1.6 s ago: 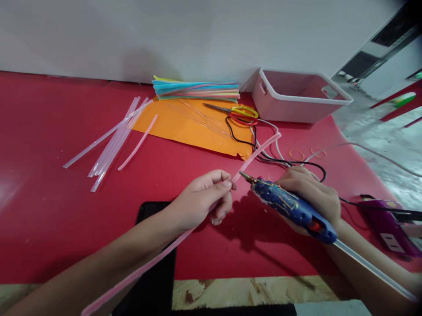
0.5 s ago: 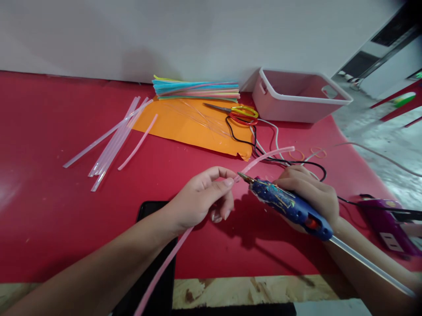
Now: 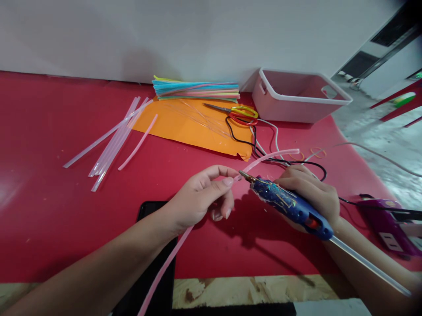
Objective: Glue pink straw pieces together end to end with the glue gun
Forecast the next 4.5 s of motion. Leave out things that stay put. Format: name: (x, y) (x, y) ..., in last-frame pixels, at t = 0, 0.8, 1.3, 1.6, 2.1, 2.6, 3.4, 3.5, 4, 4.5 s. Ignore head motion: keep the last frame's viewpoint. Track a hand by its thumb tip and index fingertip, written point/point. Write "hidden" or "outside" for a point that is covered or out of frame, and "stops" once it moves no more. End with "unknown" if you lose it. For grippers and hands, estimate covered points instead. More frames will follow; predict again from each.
blue hot glue gun: (290, 206) (289, 207) (292, 206) (295, 206) (297, 205) (298, 204) (300, 202) (301, 201) (303, 200) (303, 194)
left hand: (236, 177)/(234, 182) (236, 176)/(233, 180) (236, 175)/(234, 179) (235, 176)/(235, 179) (233, 176)/(238, 177) stops
right hand: (275, 200)/(274, 192) (277, 202)/(272, 193) (276, 200)/(273, 192) (278, 200)/(275, 192) (279, 199)/(277, 191) (279, 198)/(278, 190) (280, 195)/(280, 188) (280, 196)/(281, 187) (281, 194)/(282, 188) (280, 189)/(284, 185)

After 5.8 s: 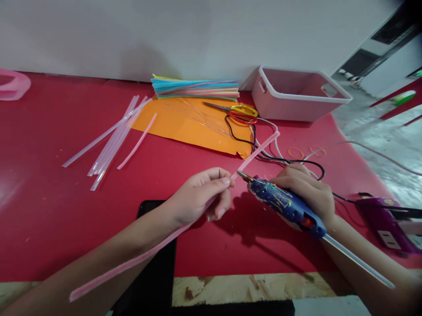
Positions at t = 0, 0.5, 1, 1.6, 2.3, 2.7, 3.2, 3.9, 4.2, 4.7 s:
blue hot glue gun: (286, 205) (290, 199) (293, 192) (281, 207) (285, 199) (288, 192) (290, 186) (280, 206) (284, 200) (289, 184)
right hand: (271, 196)/(268, 191) (274, 195)/(273, 188) (275, 190)/(277, 184) (271, 199)/(267, 192) (271, 196)/(270, 188) (274, 192)/(274, 183) (276, 187)/(277, 181) (272, 196)/(264, 191) (271, 192)/(268, 188) (276, 184)/(277, 178)

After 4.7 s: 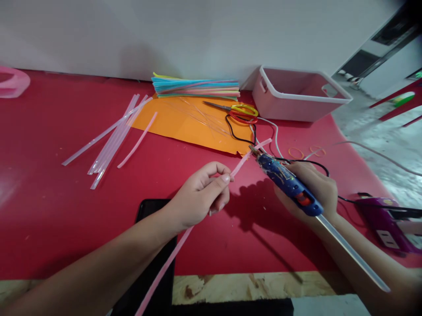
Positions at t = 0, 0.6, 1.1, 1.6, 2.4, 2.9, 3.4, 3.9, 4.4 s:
long pink fuzzy straw: (210, 201) (208, 199) (209, 199) (215, 205) (226, 214) (223, 215) (228, 220) (232, 210) (229, 188)
blue hot glue gun: (289, 183) (299, 172) (254, 198) stops
left hand: (230, 176)/(227, 183) (222, 171)/(221, 178) (224, 171)/(223, 179) (237, 180)/(234, 188) (249, 207)/(238, 213) (242, 208)/(235, 215) (243, 209)/(234, 222) (259, 200)/(253, 204) (240, 178)/(233, 180)
right hand: (276, 183)/(278, 178) (281, 178)/(285, 172) (268, 200)/(254, 185) (269, 198)/(262, 189) (257, 200)/(261, 203) (262, 192)/(262, 192) (279, 185)/(281, 187) (309, 150)/(313, 154) (273, 179)/(261, 174)

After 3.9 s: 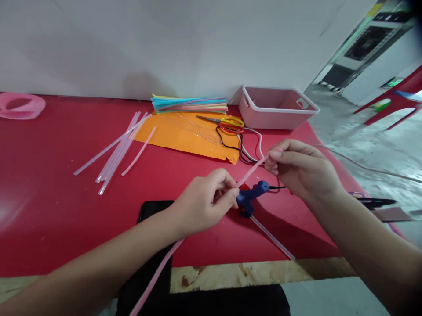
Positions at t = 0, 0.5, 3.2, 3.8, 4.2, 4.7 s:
long pink fuzzy straw: (218, 203) (216, 187) (217, 177) stops
blue hot glue gun: (244, 200) (244, 200) (280, 195) (257, 199) stops
left hand: (238, 193)/(234, 197) (225, 178)/(220, 180) (217, 179)/(213, 185) stops
right hand: (269, 153)/(276, 156) (254, 179)/(244, 175) (250, 190)/(252, 188) (244, 198)/(244, 194) stops

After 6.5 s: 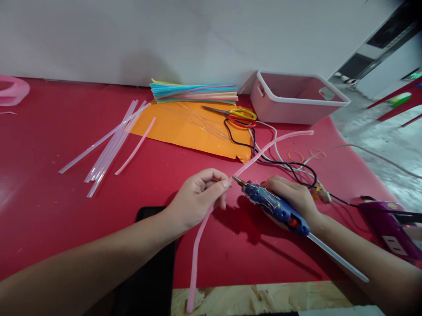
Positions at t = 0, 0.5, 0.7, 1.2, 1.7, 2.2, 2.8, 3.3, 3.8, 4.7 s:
blue hot glue gun: (276, 207) (277, 205) (278, 204) (281, 203) (284, 203) (289, 200) (294, 195) (289, 200) (292, 194) (290, 200)
right hand: (260, 201)/(258, 198) (261, 199)/(261, 196) (262, 200)/(261, 196) (264, 200)/(263, 194) (265, 199)/(265, 195) (270, 194)/(272, 190) (273, 189)/(277, 189) (269, 194)/(271, 192) (271, 189)/(275, 188) (269, 194)/(273, 193)

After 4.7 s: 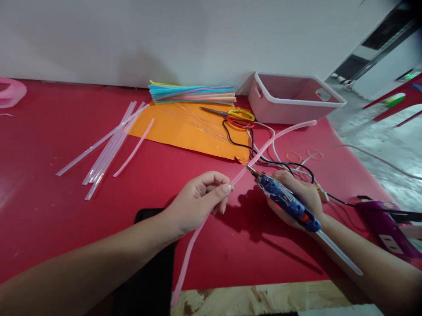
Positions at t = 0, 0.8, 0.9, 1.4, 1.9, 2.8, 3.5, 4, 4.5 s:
blue hot glue gun: (288, 201) (289, 196) (289, 196) (294, 189) (273, 212) (270, 209) stops
right hand: (268, 195)/(271, 194) (268, 190)/(272, 191) (268, 190)/(272, 190) (273, 186)/(276, 184) (258, 203)/(256, 201) (256, 205)/(255, 200) stops

